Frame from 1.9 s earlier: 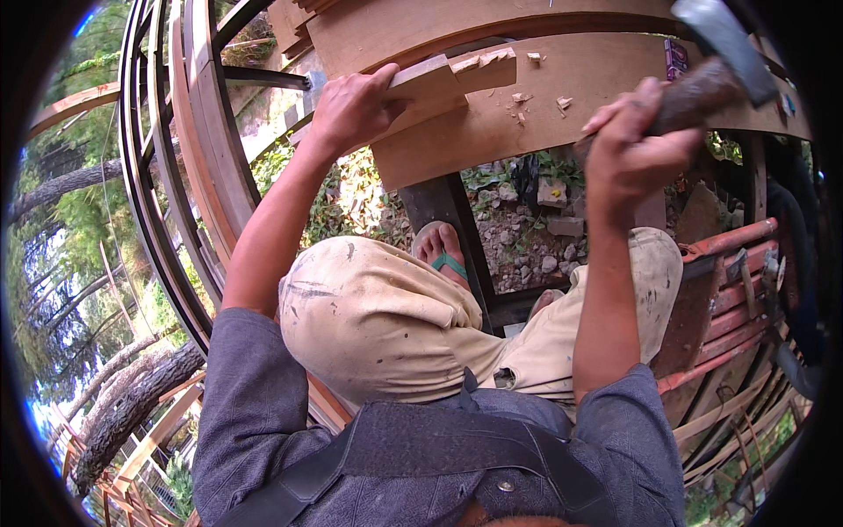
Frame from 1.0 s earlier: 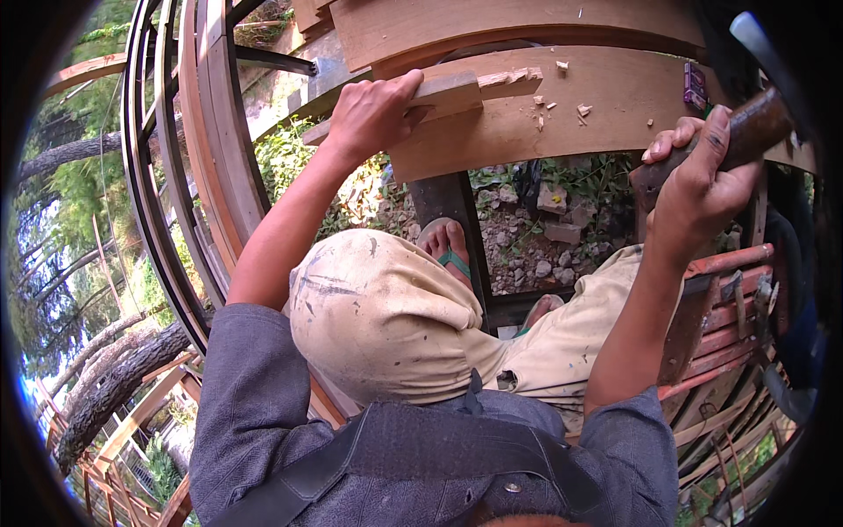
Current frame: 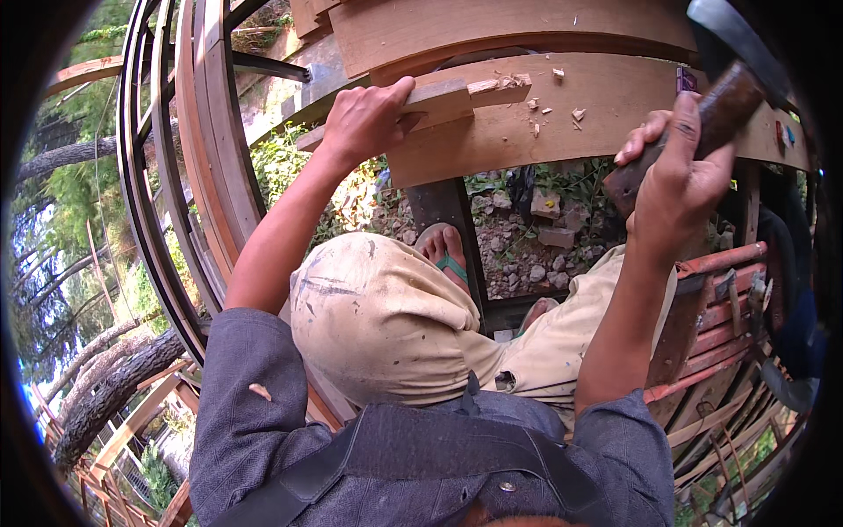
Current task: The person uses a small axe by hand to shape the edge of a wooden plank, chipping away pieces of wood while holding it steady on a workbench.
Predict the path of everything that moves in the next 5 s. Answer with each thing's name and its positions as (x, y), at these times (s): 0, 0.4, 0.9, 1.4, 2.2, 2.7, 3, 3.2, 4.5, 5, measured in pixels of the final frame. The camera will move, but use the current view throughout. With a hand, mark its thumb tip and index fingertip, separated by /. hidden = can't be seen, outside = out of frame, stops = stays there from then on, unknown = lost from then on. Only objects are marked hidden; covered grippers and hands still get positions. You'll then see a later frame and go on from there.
small axe with wooden handle: (722, 108) (614, 97) (604, 96) (538, 108) (564, 114) (511, 115) (688, 79) (504, 114) (542, 82) (512, 89)
short notched wooden plank: (421, 107) (417, 108) (413, 107) (410, 108) (408, 113) (404, 112) (394, 112) (403, 107) (393, 114) (392, 114)
left hand: (418, 116)/(400, 94) (415, 117)/(399, 92) (408, 114)/(393, 90) (413, 114)/(392, 90) (412, 117)/(391, 93) (407, 120)/(386, 98) (401, 115)/(379, 95) (404, 114)/(382, 92) (398, 119)/(376, 97) (395, 117)/(374, 94)
right hand: (668, 97)/(666, 110) (591, 108)/(591, 119) (580, 104)/(582, 115) (526, 115)/(526, 126) (557, 127)/(570, 130) (535, 121)/(549, 124) (609, 73)/(613, 89) (485, 140)/(500, 144) (511, 100)/(522, 111) (494, 97)/(500, 110)

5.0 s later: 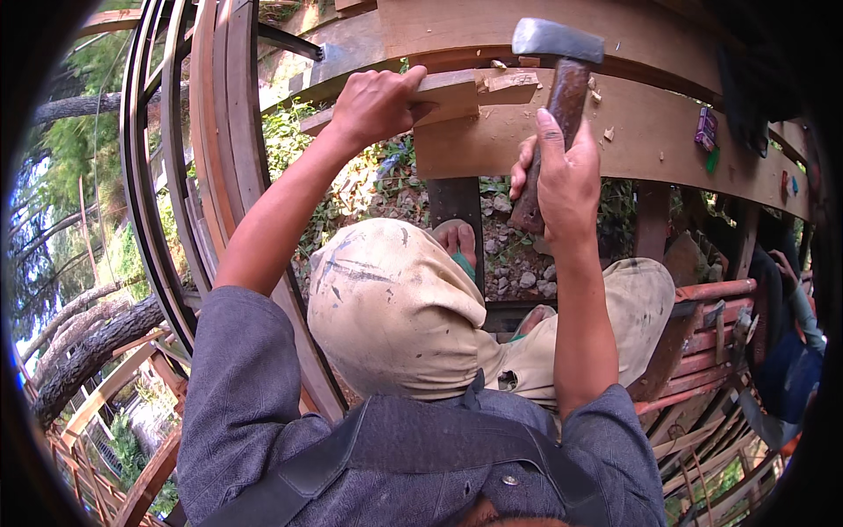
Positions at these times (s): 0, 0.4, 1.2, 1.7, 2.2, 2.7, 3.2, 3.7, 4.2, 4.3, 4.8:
small axe with wooden handle: (565, 101) (541, 108) (555, 95) (568, 91) (713, 130) (551, 115) (774, 189) (669, 138) (571, 135) (616, 117) (687, 110)
left hand: (430, 105)/(412, 78) (428, 102)/(408, 76) (424, 106)/(401, 82) (422, 106)/(399, 81) (421, 111)/(402, 89) (417, 112)/(397, 91) (439, 103)/(421, 79) (439, 105)/(422, 80) (437, 104)/(416, 82) (432, 98)/(410, 78) (424, 103)/(404, 82)
right hand: (548, 106)/(548, 118) (521, 117)/(533, 126) (527, 113)/(536, 125) (526, 110)/(537, 117) (643, 104)/(643, 112) (555, 124)/(565, 133) (731, 140)/(730, 138) (626, 131)/(625, 137) (558, 149)/(560, 157) (604, 130)/(601, 140) (645, 107)/(641, 117)

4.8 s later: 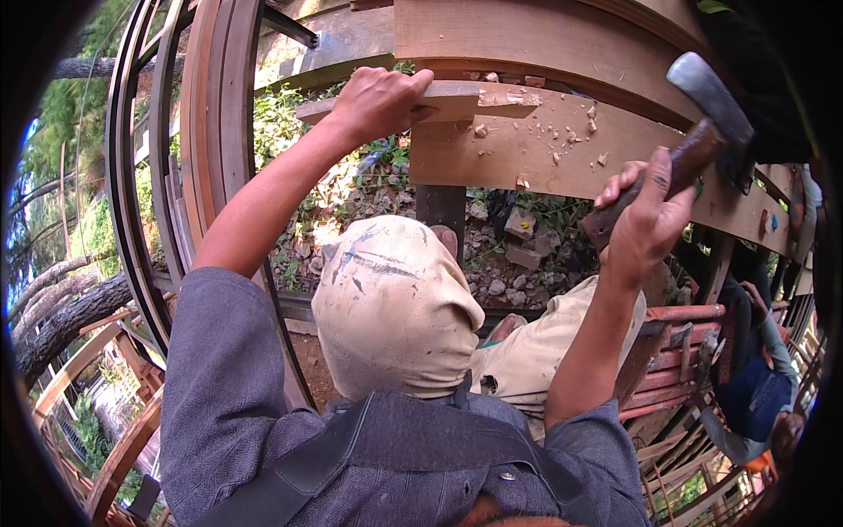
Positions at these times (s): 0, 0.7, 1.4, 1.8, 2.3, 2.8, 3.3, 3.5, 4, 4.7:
small axe with wooden handle: (686, 158) (559, 205) (657, 226) (604, 239) (582, 228) (570, 220) (621, 224) (532, 228) (537, 214) (586, 237)
short notched wooden plank: (425, 103) (408, 177) (420, 201) (421, 189) (418, 186) (420, 187) (419, 188) (429, 186) (424, 186) (417, 186)
left hand: (431, 109)/(415, 85) (426, 185)/(406, 165) (435, 208)/(416, 193) (436, 196)/(423, 177) (432, 195)/(416, 175) (431, 194)/(417, 177) (428, 195)/(416, 175) (432, 194)/(420, 175) (430, 193)/(416, 174) (425, 195)/(409, 176)
right hand: (649, 150)/(642, 156) (541, 228)/(546, 232) (624, 227)/(626, 218) (577, 249)/(581, 241) (562, 241)/(560, 243) (552, 237)/(557, 238) (587, 229)/(586, 229) (526, 239)/(535, 237) (521, 223)/(526, 224) (554, 239)/(557, 239)

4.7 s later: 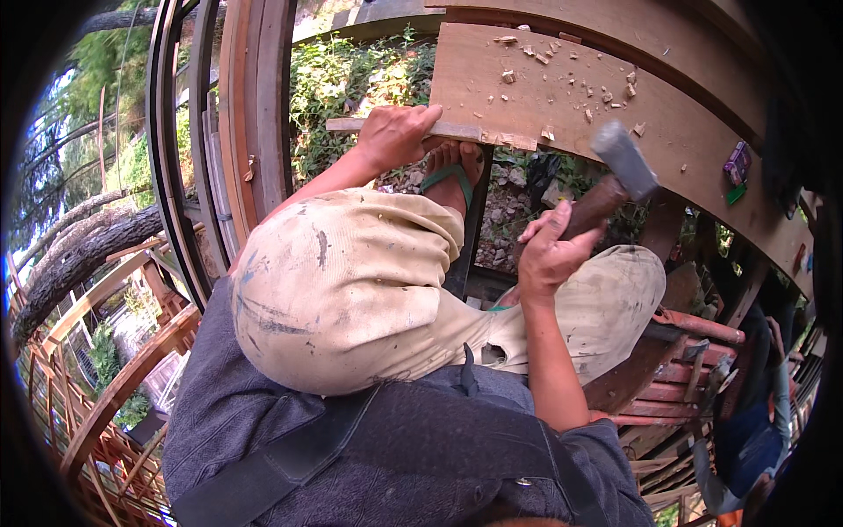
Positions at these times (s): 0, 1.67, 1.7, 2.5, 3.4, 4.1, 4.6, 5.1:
small axe with wooden handle: (599, 200) (525, 179) (525, 176) (517, 171) (537, 163) (506, 164) (565, 171) (499, 168)
short notched wooden plank: (432, 130) (428, 128) (428, 127) (426, 127) (422, 130) (421, 127) (414, 130) (421, 129)
right hand: (562, 196)/(568, 199) (498, 195)/(510, 197) (503, 191)/(515, 193) (501, 182)/(511, 188) (515, 178)/(520, 183) (494, 177)/(504, 182) (521, 177)/(525, 185) (492, 182)/(505, 185)

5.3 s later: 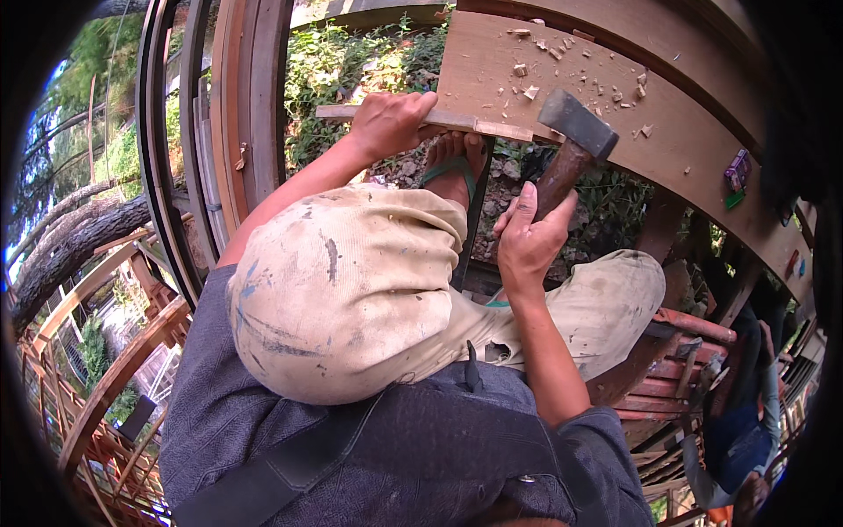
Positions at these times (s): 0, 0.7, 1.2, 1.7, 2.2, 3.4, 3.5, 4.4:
small axe with wooden handle: (560, 171) (573, 172) (512, 166) (551, 181) (527, 169) (614, 180) (603, 177) (594, 175)
short notched wooden plank: (425, 119) (426, 118) (431, 117) (427, 119) (426, 117) (436, 109) (435, 109) (440, 101)
left hand: (441, 127)/(425, 105) (441, 129)/(426, 109) (443, 128)/(428, 106) (445, 128)/(425, 105) (444, 130)/(425, 108) (456, 113)/(448, 84) (458, 111)/(446, 83) (466, 89)/(437, 57)
right hand: (519, 180)/(528, 184) (525, 174)/(532, 184) (494, 182)/(506, 184) (512, 184)/(522, 189) (498, 188)/(510, 191) (594, 174)/(593, 179) (587, 175)/(585, 182) (582, 171)/(580, 180)

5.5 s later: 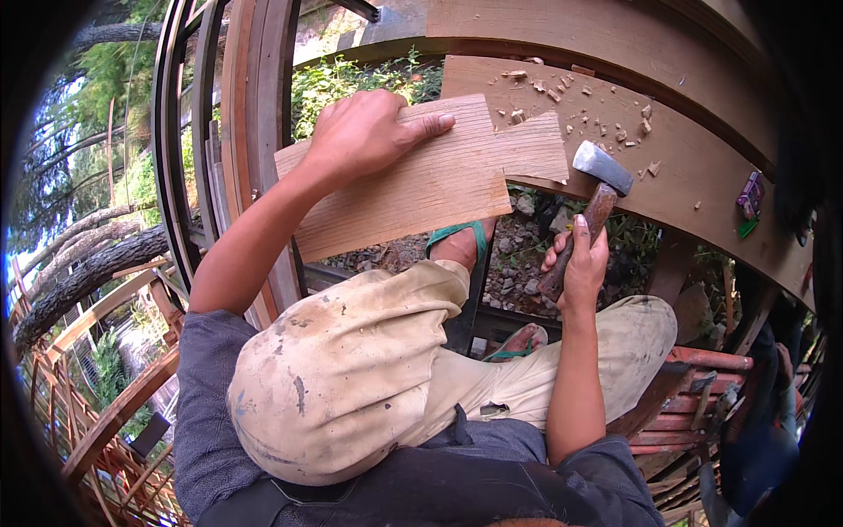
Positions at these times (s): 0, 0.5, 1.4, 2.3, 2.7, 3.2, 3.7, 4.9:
small axe with wooden handle: (595, 211) (593, 214) (592, 211) (592, 212) (596, 213) (594, 213) (594, 210) (646, 196)
short notched wooden plank: (415, 175) (460, 152) (418, 126) (475, 127) (494, 118) (470, 76) (500, 79) (474, 68)
left hand: (454, 124)/(390, 132) (464, 101)/(423, 121) (474, 110)/(466, 128) (443, 78)/(439, 110) (462, 73)/(446, 103) (470, 28)/(442, 35) (470, 30)/(445, 43) (479, 61)/(476, 13)
right hand: (581, 214)/(578, 220) (579, 215)/(574, 218) (579, 214)/(575, 220) (579, 212)/(576, 221) (580, 213)/(578, 221) (579, 213)/(577, 218) (580, 212)/(577, 218) (637, 191)/(631, 200)

